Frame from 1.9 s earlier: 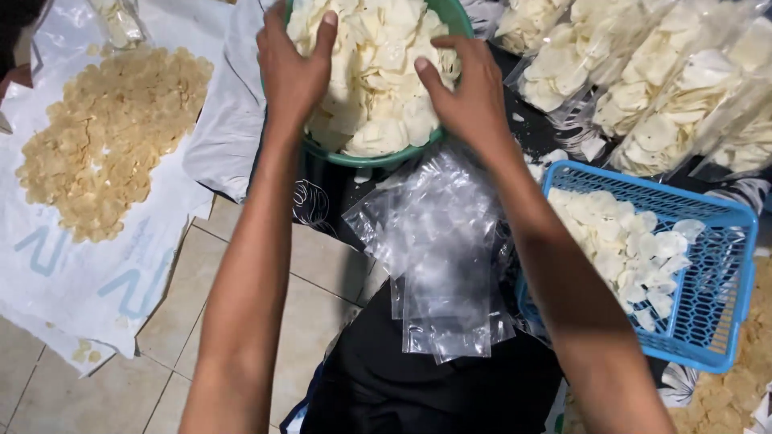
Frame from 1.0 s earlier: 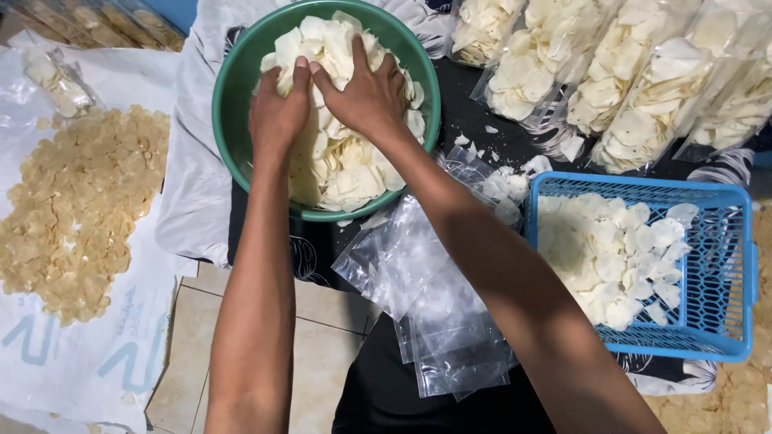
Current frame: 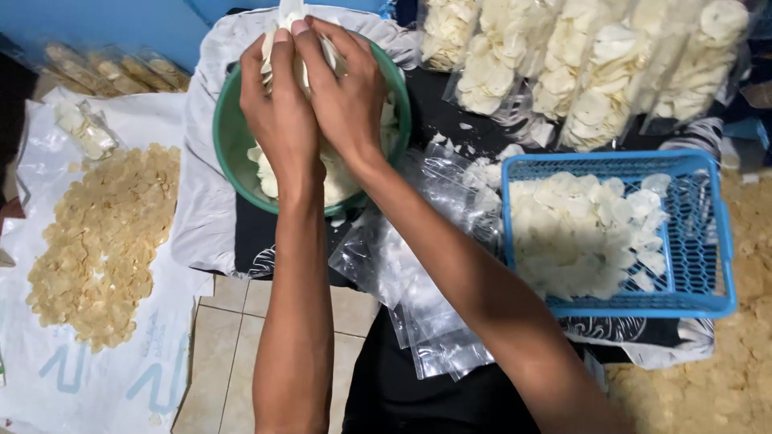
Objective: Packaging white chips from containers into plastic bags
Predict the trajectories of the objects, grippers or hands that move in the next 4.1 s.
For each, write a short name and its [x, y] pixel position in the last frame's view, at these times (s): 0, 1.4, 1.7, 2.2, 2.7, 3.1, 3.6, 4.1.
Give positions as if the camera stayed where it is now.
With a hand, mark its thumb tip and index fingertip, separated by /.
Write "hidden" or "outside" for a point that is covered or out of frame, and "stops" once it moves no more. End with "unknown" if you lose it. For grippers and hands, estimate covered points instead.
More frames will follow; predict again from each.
handful of white chips: hidden hidden hidden [322, 122] [311, 106] [291, 85] [544, 97] [653, 245]
left hand: [286, 46]/[289, 37] [356, 143]/[307, 139] [294, 116]/[276, 159] [293, 120]/[283, 151] [290, 112]/[292, 128] [263, 90]/[269, 96] [524, 111]/[493, 84] [630, 232]/[620, 203]
right hand: [303, 41]/[306, 27] [421, 178]/[438, 144] [313, 127]/[365, 104] [303, 116]/[351, 95] [304, 99]/[333, 103] [298, 74]/[309, 103] [575, 105]/[531, 126] [703, 244]/[691, 264]

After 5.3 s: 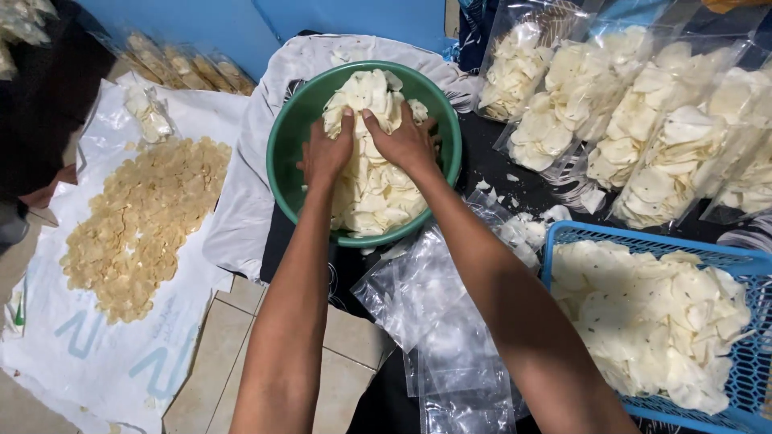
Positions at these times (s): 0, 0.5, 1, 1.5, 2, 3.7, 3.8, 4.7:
handful of white chips: [365, 111] [366, 110] [357, 105] [446, 105] [728, 314] hidden hidden hidden
left hand: [353, 107]/[325, 119] [352, 112]/[330, 126] [351, 89]/[335, 100] [449, 116]/[435, 102] [767, 336]/[695, 279] [444, 377]/[444, 389] [435, 370]/[437, 373] [433, 359]/[424, 349]
right hand: [361, 112]/[399, 105] [361, 109]/[392, 111] [362, 93]/[379, 103] [471, 115]/[467, 103] [757, 313]/[758, 305] outside outside outside

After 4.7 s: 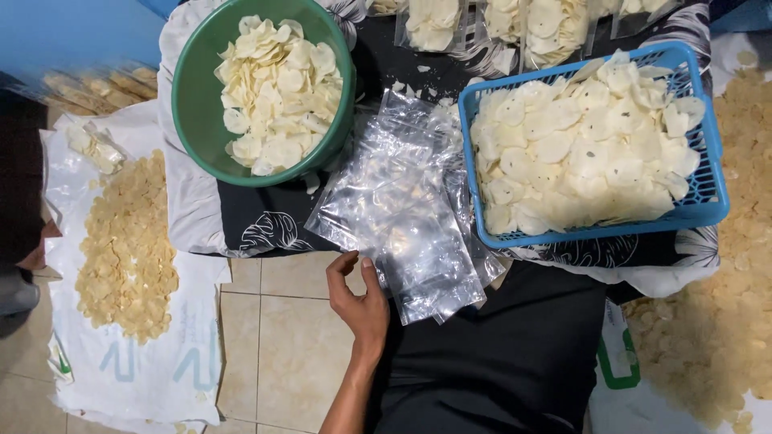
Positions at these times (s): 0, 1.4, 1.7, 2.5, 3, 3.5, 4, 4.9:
clear plastic bag: hidden [387, 207] [412, 194] [457, 178] [433, 161] [504, 169] [500, 173] [435, 153]
left hand: [366, 259]/[356, 253] [327, 191]/[330, 184] [356, 173]/[362, 173] [421, 212]/[418, 185] [471, 204]/[463, 234] [526, 267]/[534, 255] [488, 270]/[511, 234] [460, 158]/[418, 107]
right hand: outside/[761, 326] [419, 252]/[449, 197] [482, 195]/[472, 175] [509, 199]/[521, 210] [500, 225]/[505, 189] [519, 140]/[511, 80] [478, 139]/[469, 92] [497, 168]/[478, 118]

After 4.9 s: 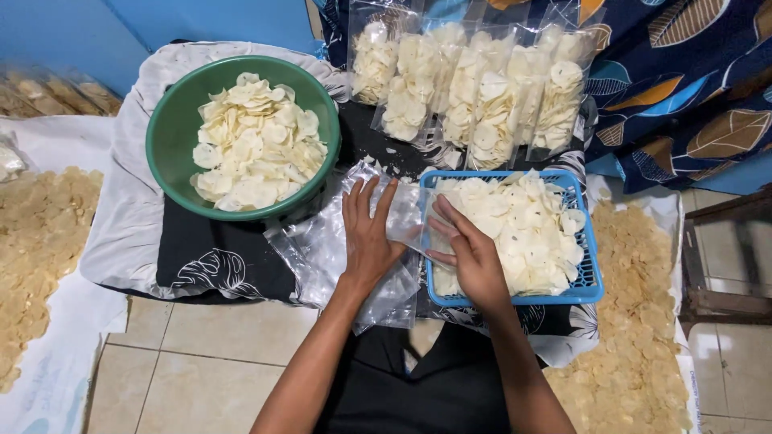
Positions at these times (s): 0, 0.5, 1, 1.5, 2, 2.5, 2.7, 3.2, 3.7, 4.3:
clear plastic bag: [404, 217] [408, 205] [408, 210] [404, 206] [428, 222] [400, 253] [404, 255] [414, 266] [430, 269] [426, 266]
left hand: [421, 226]/[395, 179] [415, 224]/[393, 192] [416, 230]/[388, 196] [410, 228]/[384, 195] [449, 255]/[415, 180] [423, 286]/[373, 217] [422, 287]/[379, 223] [426, 298]/[388, 234] [425, 295]/[398, 235] [430, 294]/[400, 232]
right hand: [453, 236]/[441, 196] [446, 232]/[454, 191] [455, 239]/[458, 211] [450, 235]/[439, 222] [443, 256]/[455, 220] [503, 267]/[514, 245] [503, 267]/[511, 250] [534, 264]/[536, 256] [489, 276]/[495, 260] [534, 270]/[533, 261]

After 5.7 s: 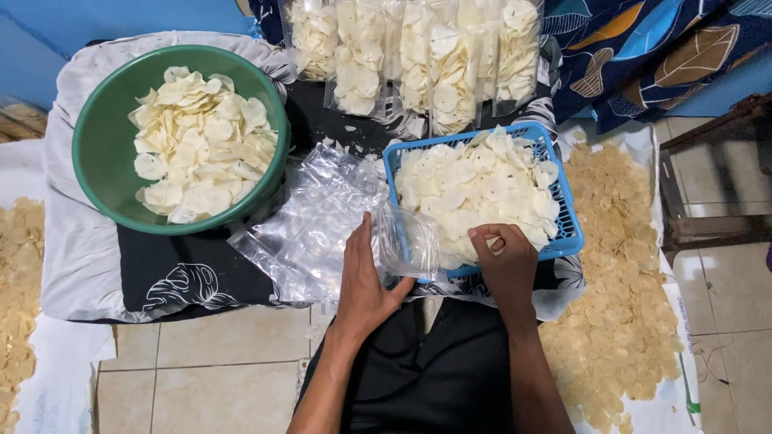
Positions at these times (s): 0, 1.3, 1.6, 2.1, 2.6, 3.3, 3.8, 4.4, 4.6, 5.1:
right hand: [470, 231]/[479, 234] [471, 225]/[473, 218] [500, 224]/[498, 210] [468, 247]/[463, 239] [515, 220]/[519, 215] [518, 222]/[522, 216] [457, 237]/[452, 219] [494, 233]/[498, 224] [504, 227]/[506, 223] [475, 225]/[480, 222]

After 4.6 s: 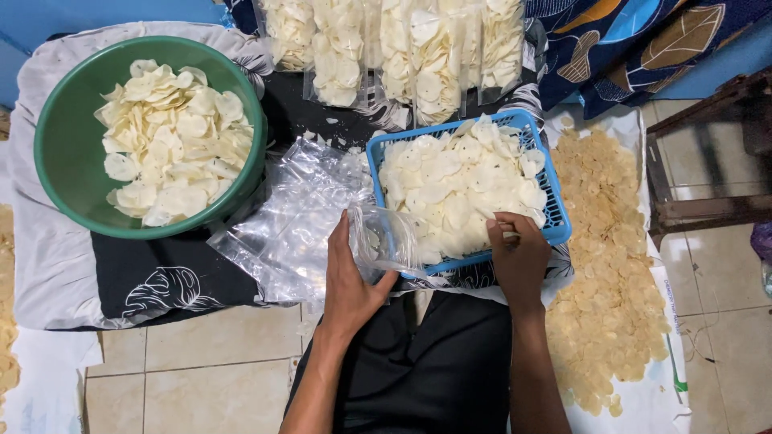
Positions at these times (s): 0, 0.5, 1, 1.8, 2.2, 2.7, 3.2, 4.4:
right hand: [490, 218]/[493, 214] [461, 217]/[467, 214] [464, 229]/[466, 199] [422, 238]/[432, 215] [450, 231]/[454, 217] [447, 228]/[453, 213] [489, 214]/[492, 207] [472, 216]/[473, 211]

